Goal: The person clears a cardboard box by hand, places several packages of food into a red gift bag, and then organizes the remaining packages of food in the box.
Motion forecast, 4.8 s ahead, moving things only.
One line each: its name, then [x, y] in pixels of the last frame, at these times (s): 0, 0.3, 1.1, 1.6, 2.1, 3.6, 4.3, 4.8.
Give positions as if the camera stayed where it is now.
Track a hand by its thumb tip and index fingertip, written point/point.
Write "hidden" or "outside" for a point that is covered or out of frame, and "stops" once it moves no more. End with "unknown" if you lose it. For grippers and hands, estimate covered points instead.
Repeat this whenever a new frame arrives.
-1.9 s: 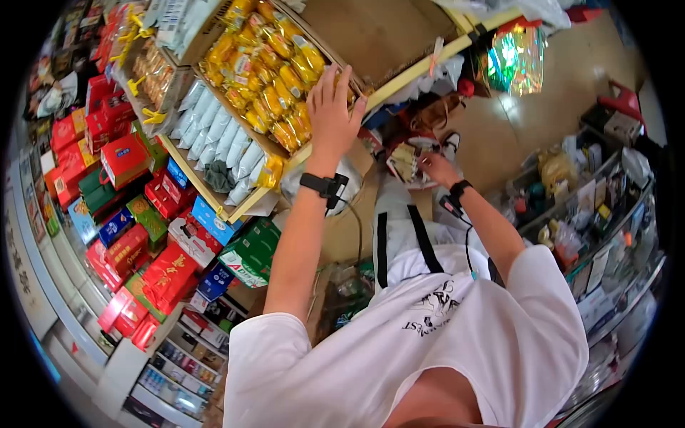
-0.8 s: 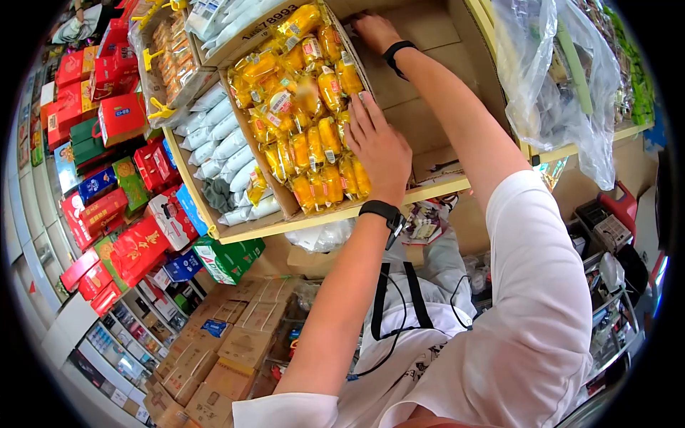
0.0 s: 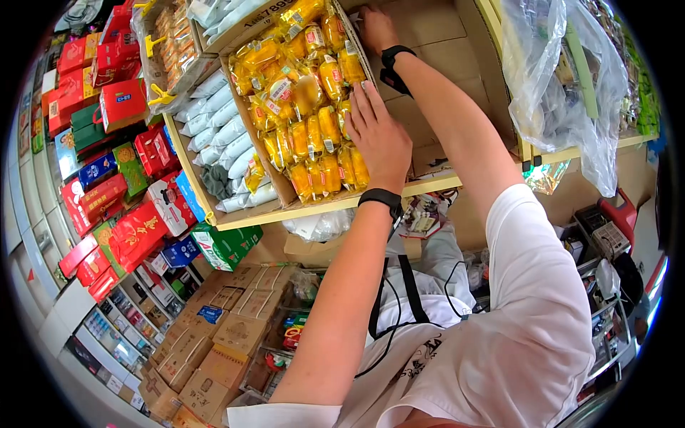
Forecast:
crumpled white tissue: hidden hidden [356, 19] [359, 23] [364, 18] hidden hidden [395, 22]
right hand: [356, 12]/[354, 10] [353, 14]/[350, 11] [354, 22]/[355, 17] [357, 14]/[351, 18] [372, 11]/[368, 11] [357, 21]/[346, 12] [358, 18]/[352, 15] [400, 8]/[388, 4]

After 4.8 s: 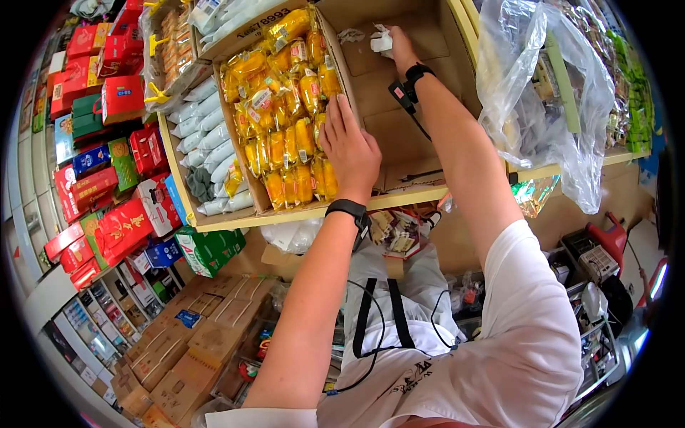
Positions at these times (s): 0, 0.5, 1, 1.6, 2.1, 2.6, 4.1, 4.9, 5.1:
crumpled white tissue: [381, 41] [375, 43] [386, 48] [371, 59] [365, 25] hidden hidden hidden hidden
right hand: [386, 27]/[376, 23] [376, 31]/[373, 28] [386, 25]/[386, 31] [377, 66]/[368, 50] [369, 31]/[368, 19] [347, 36]/[333, 25] [350, 38]/[345, 31] [352, 35]/[341, 29] [345, 40]/[337, 34]

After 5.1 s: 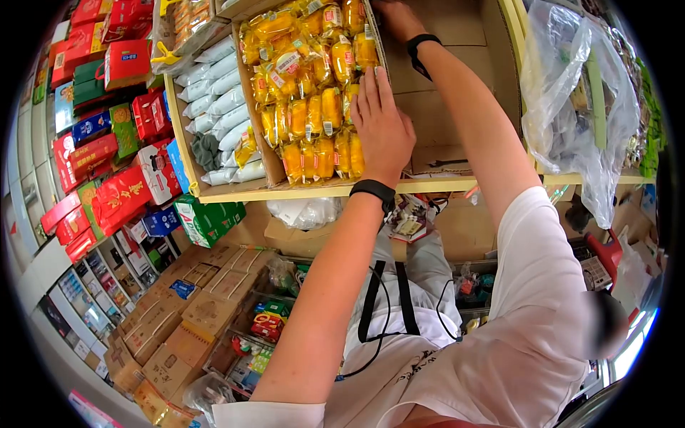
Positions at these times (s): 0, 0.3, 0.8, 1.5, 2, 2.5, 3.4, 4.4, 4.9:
crumpled white tissue: hidden [410, 19] [451, 270] [373, 303] hidden hidden hidden hidden hidden
small yellow snack packet: [245, 147] [245, 147] [245, 147] [245, 147] [245, 147] [250, 144] [274, 165] [273, 151] [278, 151]
left hand: [396, 109]/[378, 67] [401, 108]/[380, 67] [401, 101]/[378, 63] [369, 297]/[382, 290] [206, 151]/[197, 132] [250, 158]/[236, 131] [262, 159]/[257, 149] [286, 162]/[272, 158] [281, 166]/[277, 158]
right hand: [380, 12]/[372, 5] [412, 20]/[408, 12] [458, 267]/[457, 262] [364, 311]/[362, 298] [352, 279]/[346, 266] [383, 270]/[376, 262] [424, 127]/[426, 119] stops

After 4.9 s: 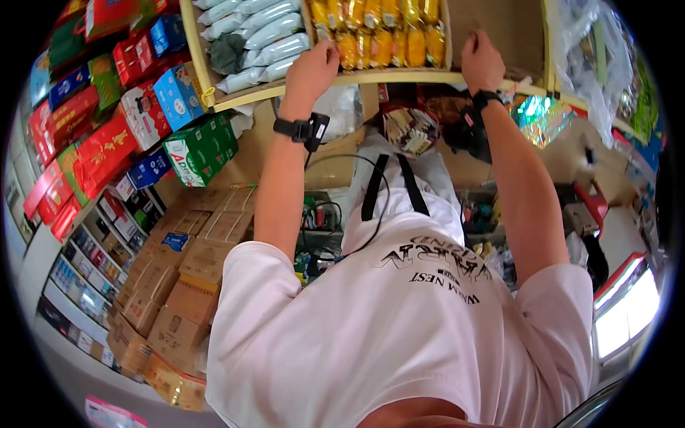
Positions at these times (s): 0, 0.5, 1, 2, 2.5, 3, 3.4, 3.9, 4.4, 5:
gray-green cloth: [227, 53] [230, 46] [237, 53] [382, 150] [376, 155] [356, 120] [397, 86] [341, 60] [304, 42] [304, 42]
purple and cream bread package: hidden hidden hidden hidden [416, 136] [443, 140] [453, 148] [519, 152] [553, 87] [510, 61]
left hand: [332, 52]/[324, 48] [236, 55]/[214, 42] [247, 58]/[228, 55] [380, 153]/[380, 136] [381, 157]/[380, 141] [369, 138]/[358, 112] [419, 114]/[420, 94] [412, 94]/[406, 69] [527, 98]/[533, 85] [498, 53]/[494, 50]
right hand: [471, 34]/[472, 32] [470, 33]/[471, 30] [471, 34]/[471, 34] [435, 134]/[439, 130] [417, 144]/[417, 141] [450, 145]/[451, 136] [475, 151]/[466, 146] [535, 155]/[526, 145] [558, 111]/[565, 105] [556, 58]/[559, 58]

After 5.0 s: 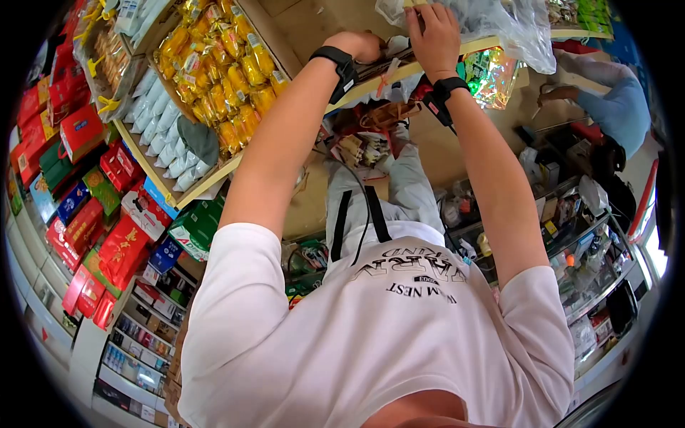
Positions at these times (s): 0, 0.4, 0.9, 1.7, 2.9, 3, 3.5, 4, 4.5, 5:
purple and cream bread package: [394, 46] [368, 39] stops
stack of purple and cream bread packages: hidden hidden hidden [371, 151] [371, 153] [371, 155] [372, 155] [368, 148] [384, 165] [394, 159]
left hand: [376, 46]/[376, 43] [314, 52]/[315, 36] [341, 143]/[344, 136] [356, 149]/[346, 140] [363, 157]/[361, 153] [358, 155]/[355, 152] [356, 157]/[348, 157] [367, 167]/[366, 150] [361, 150]/[356, 141] [369, 154]/[364, 146]
right hand: [414, 12]/[418, 9] [415, 12]/[420, 11] [442, 35]/[444, 33] [370, 158]/[377, 151] [365, 153]/[373, 146] [368, 155]/[376, 146] [369, 155]/[377, 146] [375, 143]/[372, 142] [381, 162]/[391, 156] [390, 157]/[400, 149]

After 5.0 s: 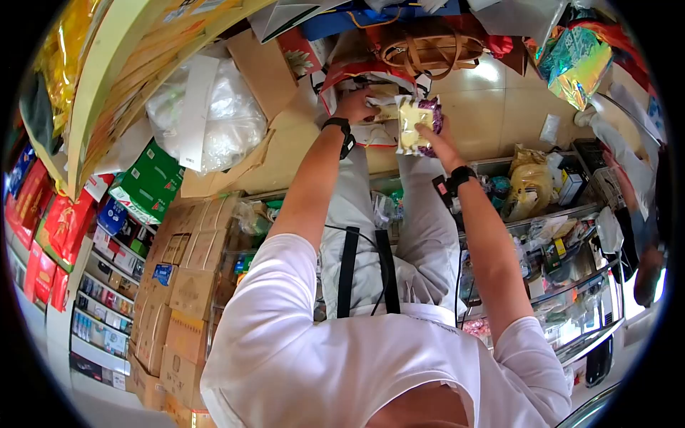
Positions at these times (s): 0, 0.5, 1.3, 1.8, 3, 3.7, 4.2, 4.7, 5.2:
stack of purple and cream bread packages: [418, 125] [389, 137] [418, 154] [420, 148] [395, 123] [199, 312] hidden hidden hidden
left hand: [379, 108]/[373, 94] [359, 144]/[363, 117] [417, 148]/[427, 112] [387, 95]/[392, 91] [317, 214]/[316, 175] [229, 387]/[179, 308] unknown
right hand: [417, 122]/[430, 112] [398, 138]/[403, 108] [425, 138]/[413, 121] [426, 136]/[426, 107] [398, 131]/[408, 85] [182, 400]/[61, 297] unknown

